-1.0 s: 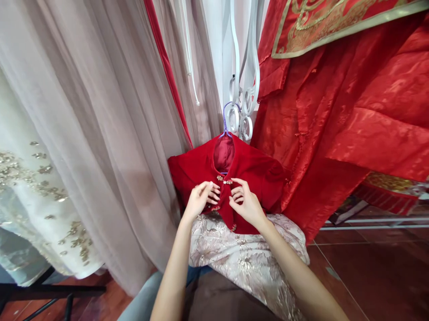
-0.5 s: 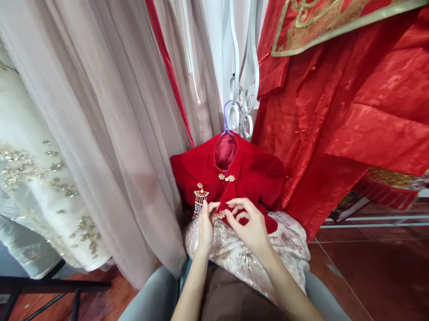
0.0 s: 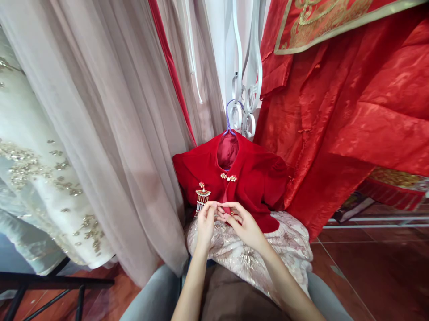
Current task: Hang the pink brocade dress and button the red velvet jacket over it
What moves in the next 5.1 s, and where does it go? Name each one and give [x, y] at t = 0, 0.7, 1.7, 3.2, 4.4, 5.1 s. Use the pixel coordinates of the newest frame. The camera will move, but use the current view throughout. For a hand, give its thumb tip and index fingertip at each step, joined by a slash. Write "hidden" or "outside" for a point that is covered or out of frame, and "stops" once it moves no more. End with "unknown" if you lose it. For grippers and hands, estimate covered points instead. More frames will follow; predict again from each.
left hand: [217, 204]/[220, 207] [205, 191]/[202, 191] [201, 189]/[202, 187] [210, 190]/[209, 185] [211, 209]/[210, 207] [214, 211]/[213, 210]
right hand: [225, 215]/[221, 207] [235, 208]/[240, 195] [210, 190]/[213, 183] [211, 189]/[208, 181] [221, 214]/[217, 210] [222, 217]/[219, 209]

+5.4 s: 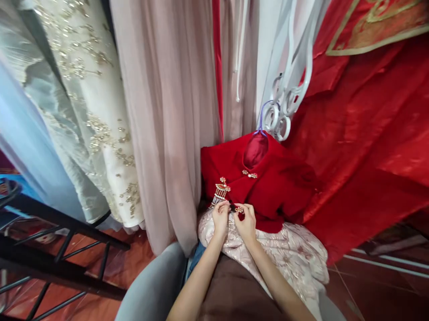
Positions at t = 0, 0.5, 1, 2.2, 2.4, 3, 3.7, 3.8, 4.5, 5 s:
left hand: [229, 205]/[228, 204] [230, 205]/[227, 204] [230, 207]/[229, 203] [231, 207]/[227, 205] [230, 208]/[224, 205] [184, 190]/[191, 190] [226, 211]/[227, 208] [227, 211]/[226, 209] [227, 209]/[227, 209] [228, 204]/[226, 203]
right hand: [239, 212]/[236, 206] [241, 208]/[237, 203] [236, 206]/[232, 199] [230, 206]/[228, 199] [230, 206]/[228, 199] [297, 196]/[295, 192] [231, 223]/[228, 209] [231, 221]/[229, 209] [232, 219]/[229, 209] [235, 214]/[232, 210]

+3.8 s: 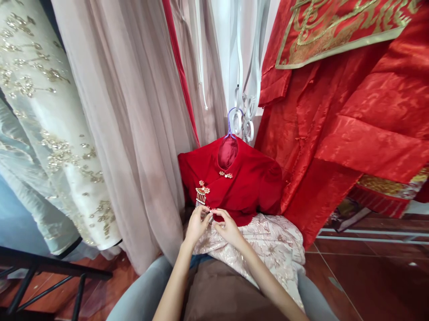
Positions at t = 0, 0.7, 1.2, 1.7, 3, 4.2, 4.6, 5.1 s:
red velvet jacket: [230, 180] [230, 180] [230, 180] [232, 180] [235, 178] [227, 159] [225, 165] [188, 205]
pink brocade dress: [249, 248] [249, 248] [249, 248] [249, 248] [249, 248] [236, 226] [239, 225] [237, 230]
left hand: [210, 213]/[210, 212] [209, 212]/[210, 212] [209, 207]/[208, 206] [208, 187]/[207, 187] [227, 172]/[231, 176] [177, 155]/[182, 151] [197, 182]/[197, 176] [195, 159]/[195, 154]
right hand: [214, 223]/[211, 211] [214, 221]/[211, 211] [217, 216]/[214, 212] [228, 213]/[229, 216] [227, 217]/[228, 221] [254, 164]/[266, 159] [269, 165]/[265, 166] [265, 160]/[261, 159]

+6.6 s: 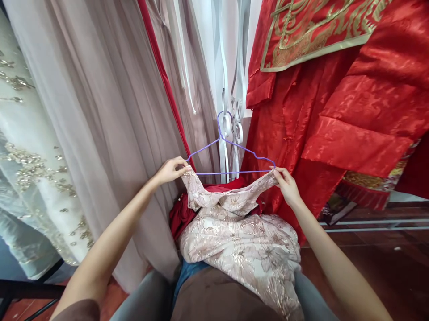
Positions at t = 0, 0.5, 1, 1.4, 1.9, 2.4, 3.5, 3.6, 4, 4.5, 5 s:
red velvet jacket: [182, 214] [182, 214] [182, 214] [182, 214] [182, 214] [182, 214] [182, 214] [182, 214] [182, 214] [183, 209] [221, 179]
left hand: [191, 168]/[188, 170] [187, 165]/[183, 167] [181, 168]/[178, 169] [163, 174]/[161, 175] [166, 164]/[165, 164] [162, 169]/[161, 169] [175, 158]/[175, 158] [189, 155]/[187, 156] [178, 165]/[181, 169] [189, 194]/[189, 190] [179, 168]/[178, 165]
right hand: [275, 172]/[272, 173] [276, 168]/[274, 170] [253, 161]/[250, 163] [252, 160]/[249, 161] [253, 160]/[250, 161] [253, 160]/[250, 161] [253, 161]/[249, 161] [253, 161]/[248, 161] [261, 178]/[258, 175] [258, 189]/[255, 189] [261, 162]/[259, 161]

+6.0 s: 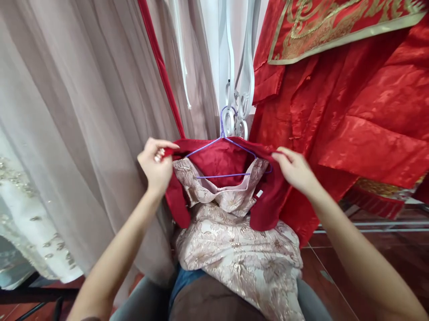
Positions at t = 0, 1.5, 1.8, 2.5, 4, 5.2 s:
red velvet jacket: [223, 165] [224, 183] [222, 184] [220, 184] [222, 183] [222, 187]
left hand: [172, 157]/[177, 151] [218, 188]/[213, 183] [214, 189]/[209, 187] [216, 191]/[216, 187] [219, 187]/[221, 189] [214, 214]/[214, 225]
right hand: [270, 155]/[268, 164] [226, 188]/[227, 181] [222, 188]/[221, 183] [223, 187]/[218, 183] [224, 183]/[221, 178] [216, 225]/[220, 219]

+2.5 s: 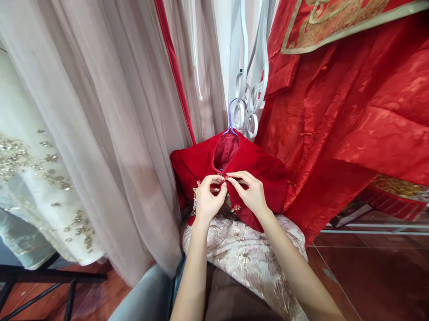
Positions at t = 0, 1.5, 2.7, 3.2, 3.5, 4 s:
left hand: [224, 184]/[224, 180] [227, 180]/[229, 182] [221, 207]/[221, 218] [202, 192]/[198, 190] [200, 191]/[198, 189] [199, 189]/[200, 186]
right hand: [231, 180]/[226, 176] [232, 176]/[229, 171] [223, 218]/[227, 211] [218, 211]/[215, 206] [209, 194]/[207, 190] [205, 190]/[201, 189]

